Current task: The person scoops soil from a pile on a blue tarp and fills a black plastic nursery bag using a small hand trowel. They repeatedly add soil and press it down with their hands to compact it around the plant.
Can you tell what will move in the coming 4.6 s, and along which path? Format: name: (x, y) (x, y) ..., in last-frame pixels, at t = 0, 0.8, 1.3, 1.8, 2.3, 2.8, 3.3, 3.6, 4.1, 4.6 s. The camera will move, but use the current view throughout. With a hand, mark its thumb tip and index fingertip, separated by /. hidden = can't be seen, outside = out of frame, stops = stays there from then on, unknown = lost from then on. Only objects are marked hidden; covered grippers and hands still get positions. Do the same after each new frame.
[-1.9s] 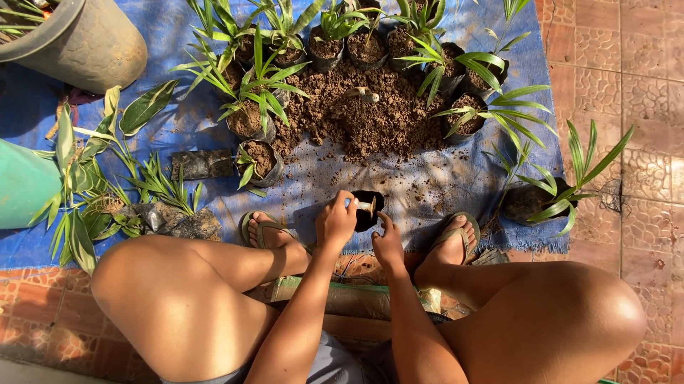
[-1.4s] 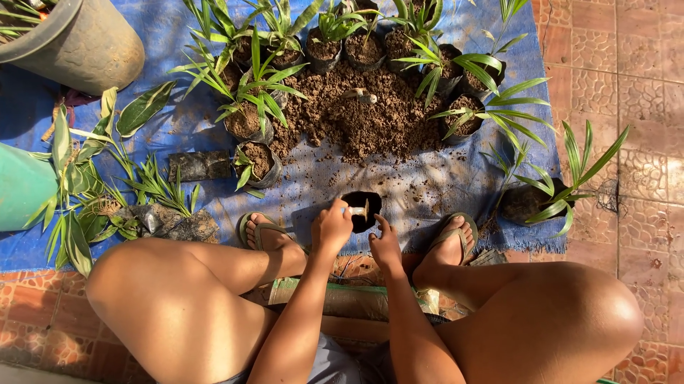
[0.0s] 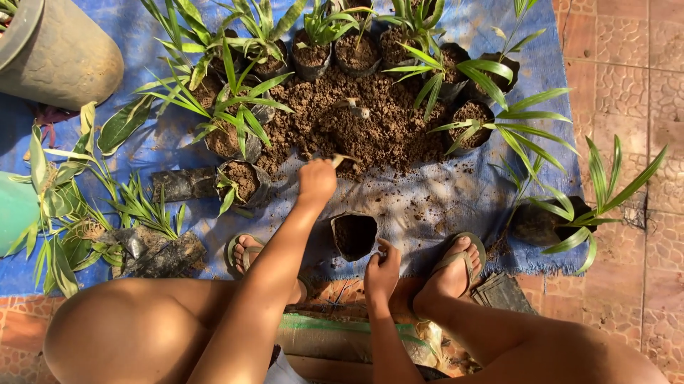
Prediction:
small soil-caked trowel with blue handle tip: (336, 161) (342, 190) (328, 183) (328, 217) (353, 228) (338, 231) (340, 241) stops
left hand: (329, 169)/(325, 171) (341, 192)/(343, 202) (328, 188)/(327, 197) (311, 220)/(306, 222) (347, 245)/(346, 234) (333, 250)/(334, 241) (342, 259)/(341, 248) (338, 259)/(333, 252) (336, 252)/(333, 253) (340, 253)/(334, 255)
right hand: (376, 258)/(377, 241) (380, 256)/(382, 241) (376, 252)/(381, 240) (364, 250)/(376, 256) (362, 258)/(363, 262) (366, 259)/(361, 263) (373, 255)/(369, 256) (383, 247)/(370, 264) (393, 253)/(387, 249) (365, 257)/(381, 243)

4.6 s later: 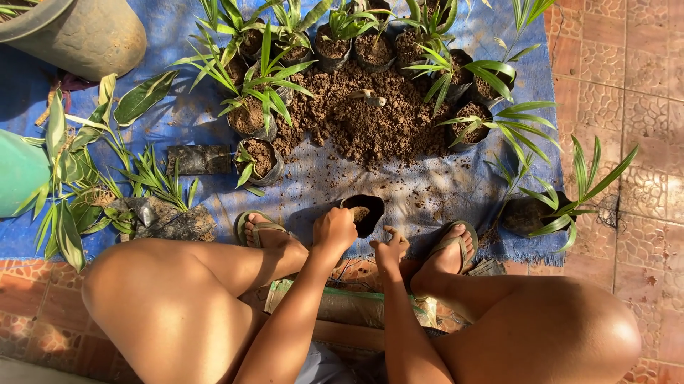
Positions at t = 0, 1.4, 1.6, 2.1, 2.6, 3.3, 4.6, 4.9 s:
small soil-caked trowel with blue handle tip: (354, 215) (364, 211) (365, 211) (369, 217) (362, 219) (363, 216) (362, 209) (357, 211)
left hand: (353, 225)/(346, 229) (372, 210)/(365, 209) (367, 213)/(361, 212) (372, 222)/(365, 220) (367, 219)/(362, 222) (366, 221)/(364, 216) (362, 211)/(362, 208) (356, 214)/(356, 214)
right hand: (369, 240)/(384, 228) (374, 241)/(379, 228) (373, 240)/(379, 227) (373, 239)/(378, 227) (382, 241)/(385, 222) (377, 241)/(376, 224) (378, 227)/(379, 254) (384, 233)/(391, 226)

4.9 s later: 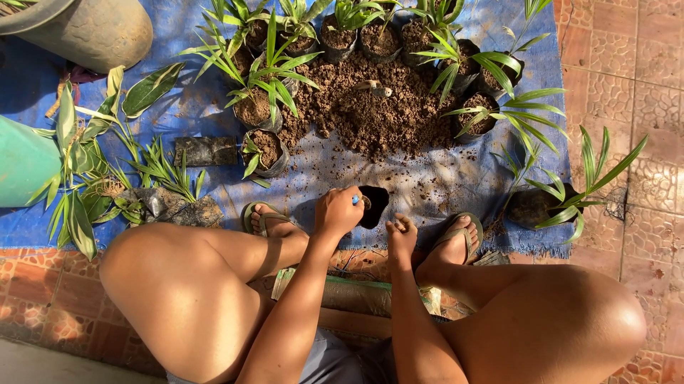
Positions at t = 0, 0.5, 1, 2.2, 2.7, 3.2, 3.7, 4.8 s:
small soil-caked trowel with blue handle tip: (360, 201) (364, 198) (363, 201) (363, 195) (365, 194) (369, 198) (370, 199) (311, 178)
left hand: (359, 203)/(359, 203) (360, 199)/(363, 199) (360, 203)/(362, 201) (360, 197)/(361, 197) (369, 195)/(365, 193) (371, 204)/(369, 199) (374, 200)/(372, 196) (300, 188)/(305, 196)
right hand: (387, 223)/(394, 216) (397, 222)/(393, 215) (371, 219)/(368, 231) (407, 222)/(400, 220) (372, 229)/(373, 212) (372, 227)/(383, 215) (370, 230)/(382, 216) (393, 227)/(391, 213)

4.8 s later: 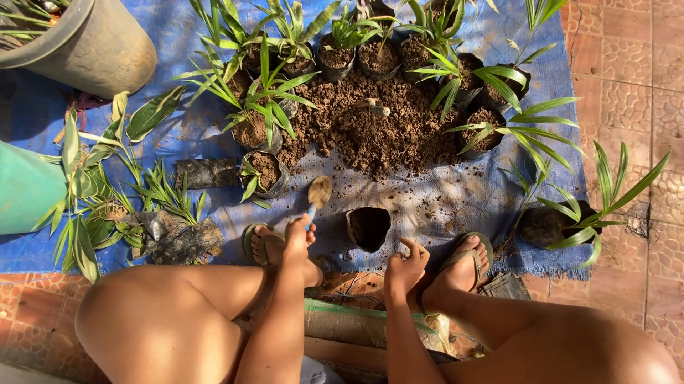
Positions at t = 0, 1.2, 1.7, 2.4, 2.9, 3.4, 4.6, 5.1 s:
small soil-caked trowel with blue handle tip: (315, 203) (335, 178) (334, 167) (335, 179) (340, 218) (360, 220) stops
left hand: (304, 214)/(309, 221) (336, 189)/(330, 191) (334, 172)/(337, 181) (329, 186)/(328, 192) (322, 226)/(320, 220) (355, 239)/(356, 242) (359, 238)/(359, 241) (355, 237)/(354, 240)
right hand: (400, 255)/(398, 240) (397, 252)/(395, 241) (396, 253)/(394, 238) (394, 243)/(399, 233) (395, 242)/(395, 239) (386, 243)/(391, 241) (388, 248)/(393, 240) (382, 256)/(385, 239)

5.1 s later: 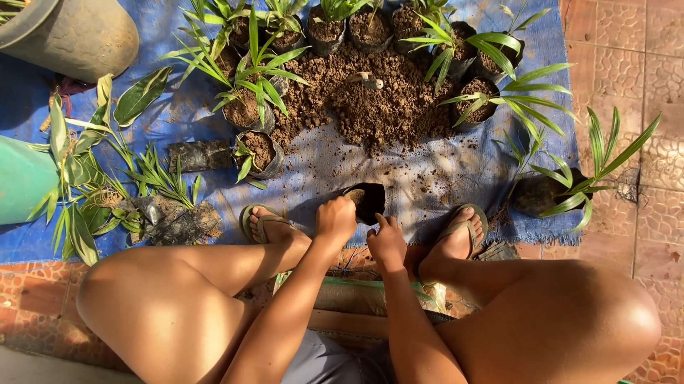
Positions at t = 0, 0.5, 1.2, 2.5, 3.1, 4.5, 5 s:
small soil-caked trowel with blue handle tip: (351, 199) (353, 198) (357, 205) (350, 197) (323, 150) (382, 163) (371, 150)
metal trowel with gray-blue handle: (367, 79) (367, 79) (367, 79) (367, 79) (376, 79) (349, 154) (348, 165)
left hand: (345, 214)/(344, 217) (347, 214)/(347, 216) (347, 221)/(348, 218) (347, 197)/(343, 205) (312, 164)/(316, 170) (362, 187)/(362, 200) (343, 189)/(337, 183)
right hand: (373, 232)/(375, 215) (370, 235)/(376, 215) (370, 239)/(374, 217) (383, 187)/(382, 180) (383, 96)/(388, 94) (374, 176)/(366, 178) (377, 168)/(367, 172)

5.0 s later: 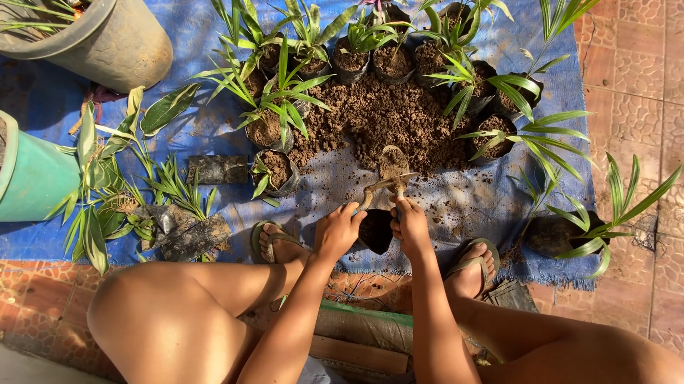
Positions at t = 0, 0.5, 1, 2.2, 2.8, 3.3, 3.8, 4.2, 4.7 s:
small soil-caked trowel with blue handle tip: (397, 177) (394, 187) (408, 180) (404, 184) (397, 194) (409, 199) (415, 205) (409, 196) (395, 196)
metal trowel with gray-blue handle: (372, 190) (365, 162) (375, 184) (384, 185) (369, 174) (377, 174) (386, 187) (370, 167) (364, 165)
left hand: (365, 213)/(358, 206) (358, 184)/(352, 179) (364, 203)/(362, 196) (372, 203)/(368, 196) (358, 192)/(353, 187) (361, 190)/(356, 186) (370, 201)/(366, 196) (358, 185)/(354, 180) (354, 181)/(351, 180)
right hand: (401, 196)/(390, 198) (400, 203)/(389, 206) (411, 199)/(399, 200) (406, 203)/(396, 205) (404, 208)/(395, 209) (408, 220)/(415, 213) (416, 216)/(420, 214) (414, 216)/(416, 211) (413, 219)/(412, 216)

